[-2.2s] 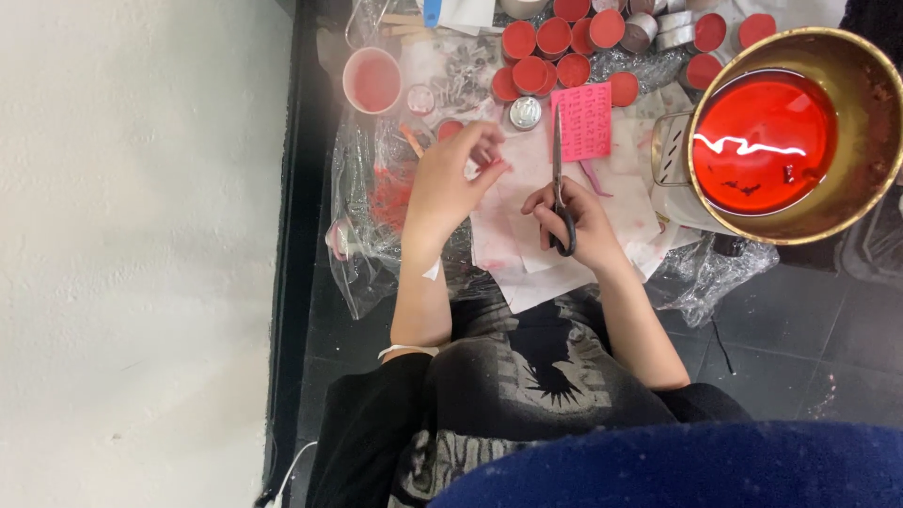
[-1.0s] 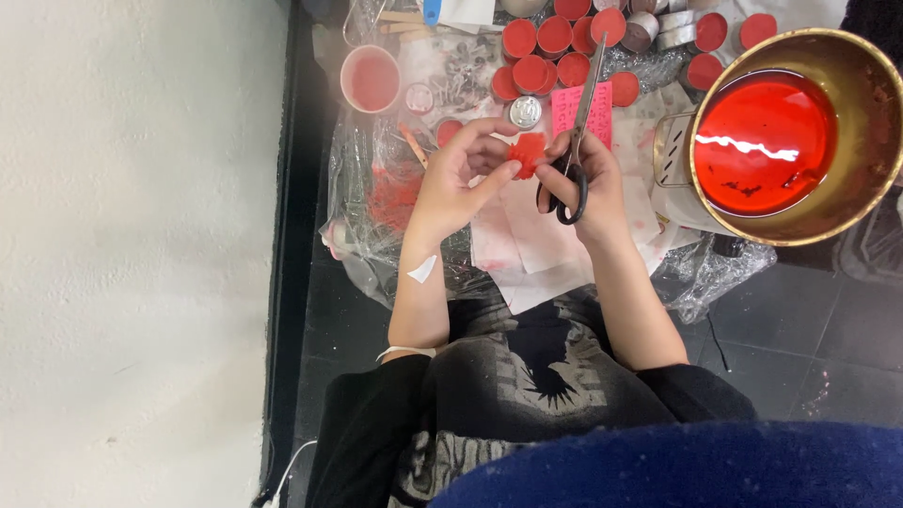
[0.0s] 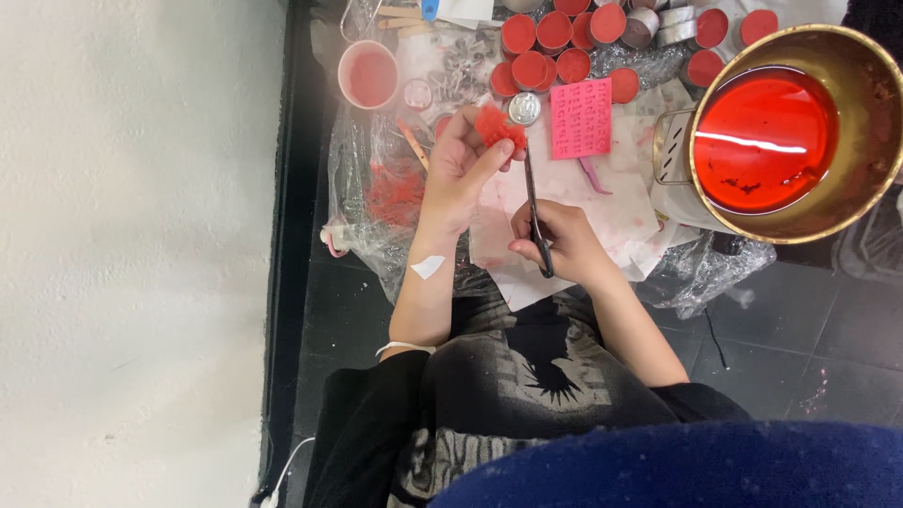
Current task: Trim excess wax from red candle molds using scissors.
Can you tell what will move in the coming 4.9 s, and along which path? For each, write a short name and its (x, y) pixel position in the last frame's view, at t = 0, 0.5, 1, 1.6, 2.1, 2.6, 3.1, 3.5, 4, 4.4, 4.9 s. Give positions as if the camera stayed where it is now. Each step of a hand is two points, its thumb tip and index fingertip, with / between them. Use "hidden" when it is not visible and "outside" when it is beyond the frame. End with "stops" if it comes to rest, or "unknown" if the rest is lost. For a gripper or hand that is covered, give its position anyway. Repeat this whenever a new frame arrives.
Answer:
black-handled scissors: (535, 210) (543, 179) (551, 183) stops
ragged red wax piece: (498, 128) (495, 131) (523, 144) (528, 140) (530, 148) (532, 162) (530, 164) (530, 161) (527, 173) (521, 175) (512, 186)
left hand: (507, 146)/(500, 119) (502, 145)/(497, 125) (524, 160)/(518, 135) (520, 160)/(519, 138) (535, 170)/(529, 144) (544, 178)/(544, 159) (550, 173)/(545, 161) (544, 160)/(542, 150) (537, 174)/(535, 159) (530, 176)/(530, 162) (524, 184)/(526, 171)
right hand: (507, 248)/(529, 235) (546, 208)/(551, 171) (548, 169)/(554, 159) (789, 161)/(788, 136) (566, 179)/(576, 156) (557, 175)/(565, 164) (550, 175)/(561, 165) (556, 169)/(563, 160) (558, 170)/(547, 167) (552, 169)/(542, 168) (560, 151)/(548, 151)

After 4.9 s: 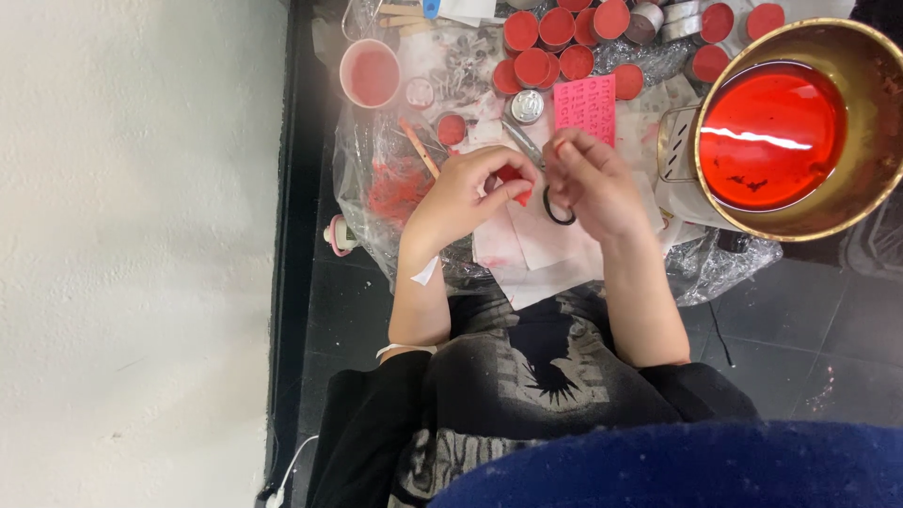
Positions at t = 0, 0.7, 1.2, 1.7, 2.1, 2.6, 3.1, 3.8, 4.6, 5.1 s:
ragged red wax piece: (515, 185) (499, 176) (499, 176) (499, 176) (499, 176) (499, 176) (499, 176) (507, 185) (533, 172) (534, 173)
left hand: (526, 184)/(528, 171) (541, 163)/(546, 133) (543, 164)/(542, 153) (547, 166)/(544, 154) (389, 99)/(380, 91) (332, 105)/(326, 105) (409, 117)/(396, 123) (382, 99)/(373, 99) (519, 170)/(520, 157) (517, 172)/(525, 156)
right hand: (563, 150)/(551, 150) (550, 167)/(564, 139) (551, 168)/(558, 153) (557, 162)/(558, 158) (603, 182)/(600, 170) (829, 166)/(830, 146) (770, 168)/(777, 153) (507, 195)/(516, 176) (567, 161)/(560, 153) (554, 174)/(549, 171)

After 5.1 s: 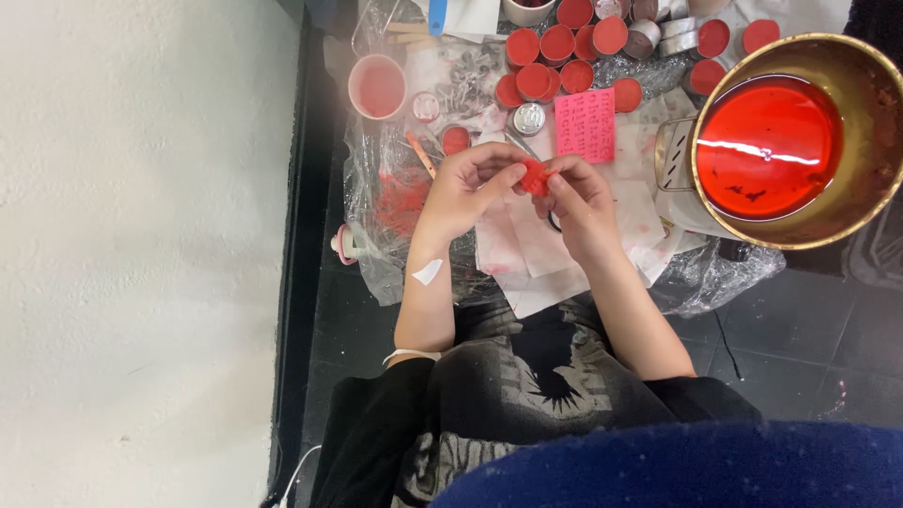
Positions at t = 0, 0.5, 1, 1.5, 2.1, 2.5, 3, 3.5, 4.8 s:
black-handled scissors: (550, 192) (550, 192) (551, 188) (546, 203) (541, 209) (543, 211) (544, 206) (542, 209) (538, 221)
ragged red wax piece: (535, 176) (540, 172) (524, 159) (508, 149) (510, 156) (511, 158) (513, 153) (510, 148) (505, 144)
left hand: (518, 175)/(526, 160) (530, 175)/(536, 158) (517, 165)/(519, 144) (510, 157)/(508, 138) (515, 159)/(513, 151) (519, 161)/(517, 156) (519, 161)/(516, 142) (509, 153)/(514, 140) (500, 146)/(495, 127)
right hand: (554, 177)/(549, 174) (552, 174)/(549, 167) (549, 197)/(556, 180) (559, 235)/(564, 200) (552, 263)/(524, 225) (554, 261)/(525, 228) (552, 255)/(528, 225) (550, 258)/(528, 229) (551, 269)/(526, 240)

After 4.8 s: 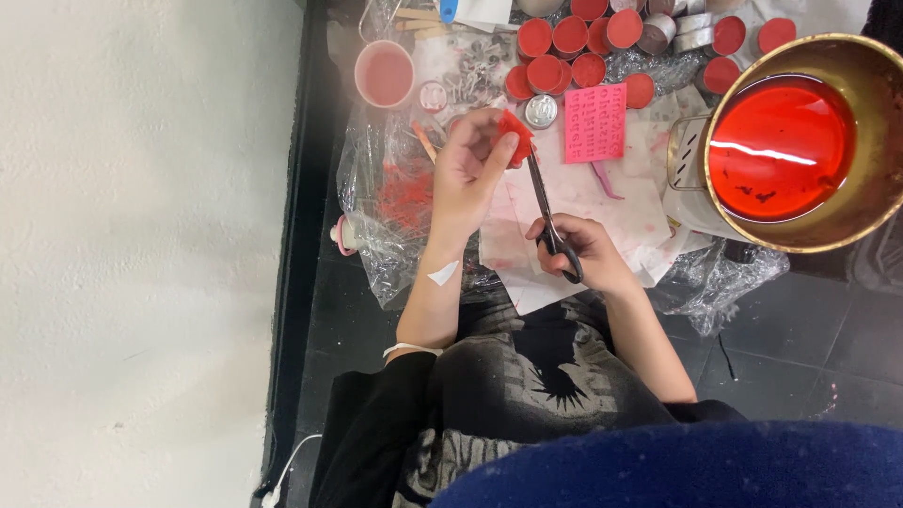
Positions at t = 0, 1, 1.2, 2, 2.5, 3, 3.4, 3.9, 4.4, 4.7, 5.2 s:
black-handled scissors: (546, 219) (542, 223) (541, 223) (562, 218) (566, 219) (569, 216) (571, 215) (579, 216) (572, 215) stops
ragged red wax piece: (515, 138) (515, 146) (519, 151) (558, 146) (556, 153) (551, 150) (549, 153) (547, 151) (547, 155) (542, 156) (528, 188)
left hand: (510, 140)/(505, 121) (513, 150)/(505, 113) (512, 155)/(510, 134) (536, 168)/(526, 134) (529, 161)/(525, 129) (520, 162)/(518, 146) (518, 164)/(515, 152) (529, 168)/(515, 149) (524, 173)/(523, 157) (524, 171)/(522, 150) (404, 81)/(392, 62)
right hand: (557, 267)/(531, 237) (549, 273)/(531, 241) (554, 273)/(529, 243) (575, 268)/(549, 242) (565, 267)/(555, 233) (571, 260)/(561, 230) (576, 255)/(564, 230) (582, 255)/(572, 225) (573, 267)/(565, 230) (565, 261)/(565, 228) (562, 256)/(565, 224)

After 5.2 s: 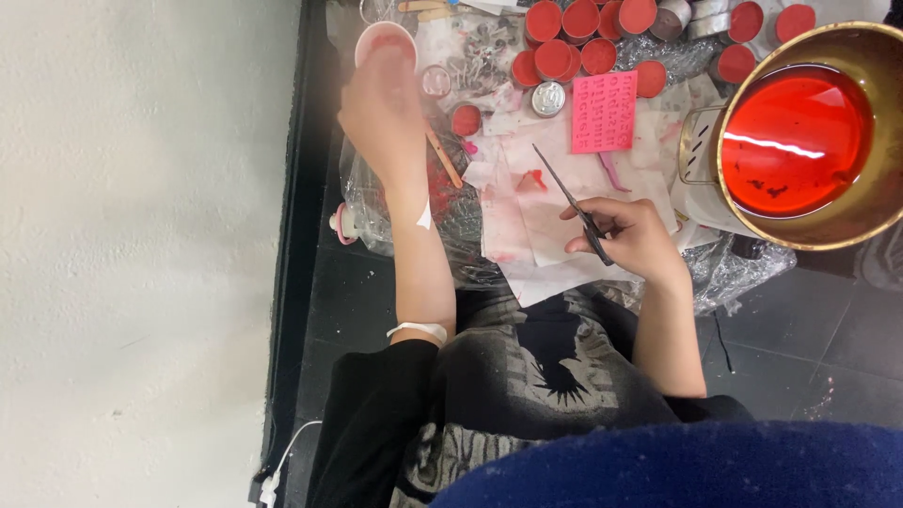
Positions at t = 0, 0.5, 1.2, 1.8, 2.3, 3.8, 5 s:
black-handled scissors: (574, 205) (588, 192) (589, 195) (608, 147) (615, 152) (557, 201) (557, 205)
ragged red wax piece: (532, 181) (534, 201) (547, 172) (573, 179) (546, 129) (539, 113) (544, 141)
left hand: (405, 70)/(394, 50) (523, 205)/(518, 178) (539, 167)/(539, 155) (546, 182)/(553, 179) (534, 150)/(536, 136) (528, 141)/(529, 138) (518, 141)/(523, 134)
right hand: (565, 250)/(569, 218) (573, 233)/(579, 202) (568, 225)/(572, 196) (586, 177)/(582, 176) (580, 180)/(582, 166) (538, 246)/(543, 219) (548, 250)/(552, 222)

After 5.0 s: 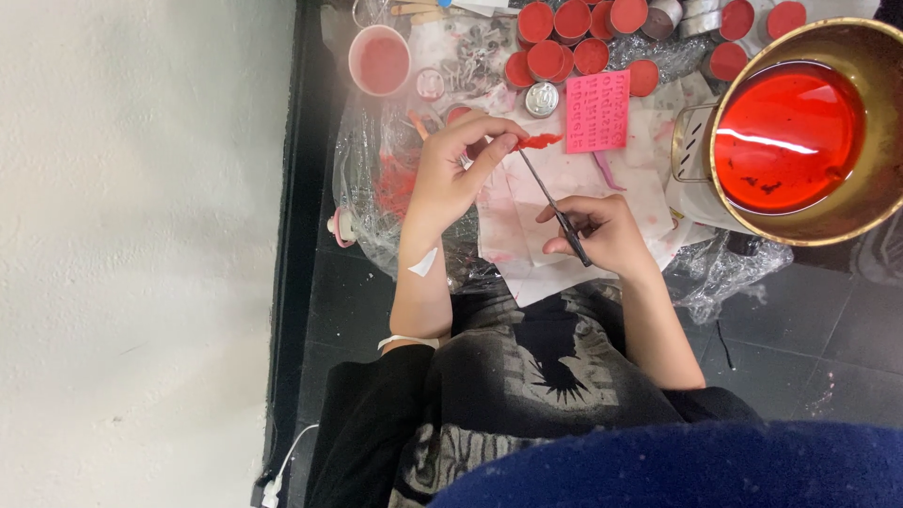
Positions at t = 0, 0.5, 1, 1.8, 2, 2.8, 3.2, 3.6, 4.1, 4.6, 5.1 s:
black-handled scissors: (552, 205) (555, 205) (560, 207) (558, 208) (559, 207) (561, 207) (567, 199) (575, 192) (578, 184) (570, 195) (564, 201)
ragged red wax piece: (538, 141) (536, 132) (546, 144) (535, 137) (539, 136) (537, 141) (547, 123) (533, 123) (537, 134) (538, 116) (537, 114)
left hand: (511, 142)/(516, 134) (523, 166)/(517, 126) (521, 158)/(530, 140) (519, 151)/(525, 135) (524, 154)/(528, 131) (521, 155)/(516, 139) (451, 103)/(448, 84) (425, 83)/(413, 61) (527, 134)/(522, 118) (531, 129)/(511, 93) (528, 133)/(520, 128)
right hand: (543, 250)/(547, 221) (543, 249)/(546, 224) (549, 253)/(551, 222) (551, 256)/(549, 225) (550, 256)/(547, 224) (547, 248)/(556, 222) (550, 238)/(561, 212) (555, 225)/(566, 205) (557, 223)/(566, 202) (550, 234)/(555, 210) (551, 245)/(547, 220)

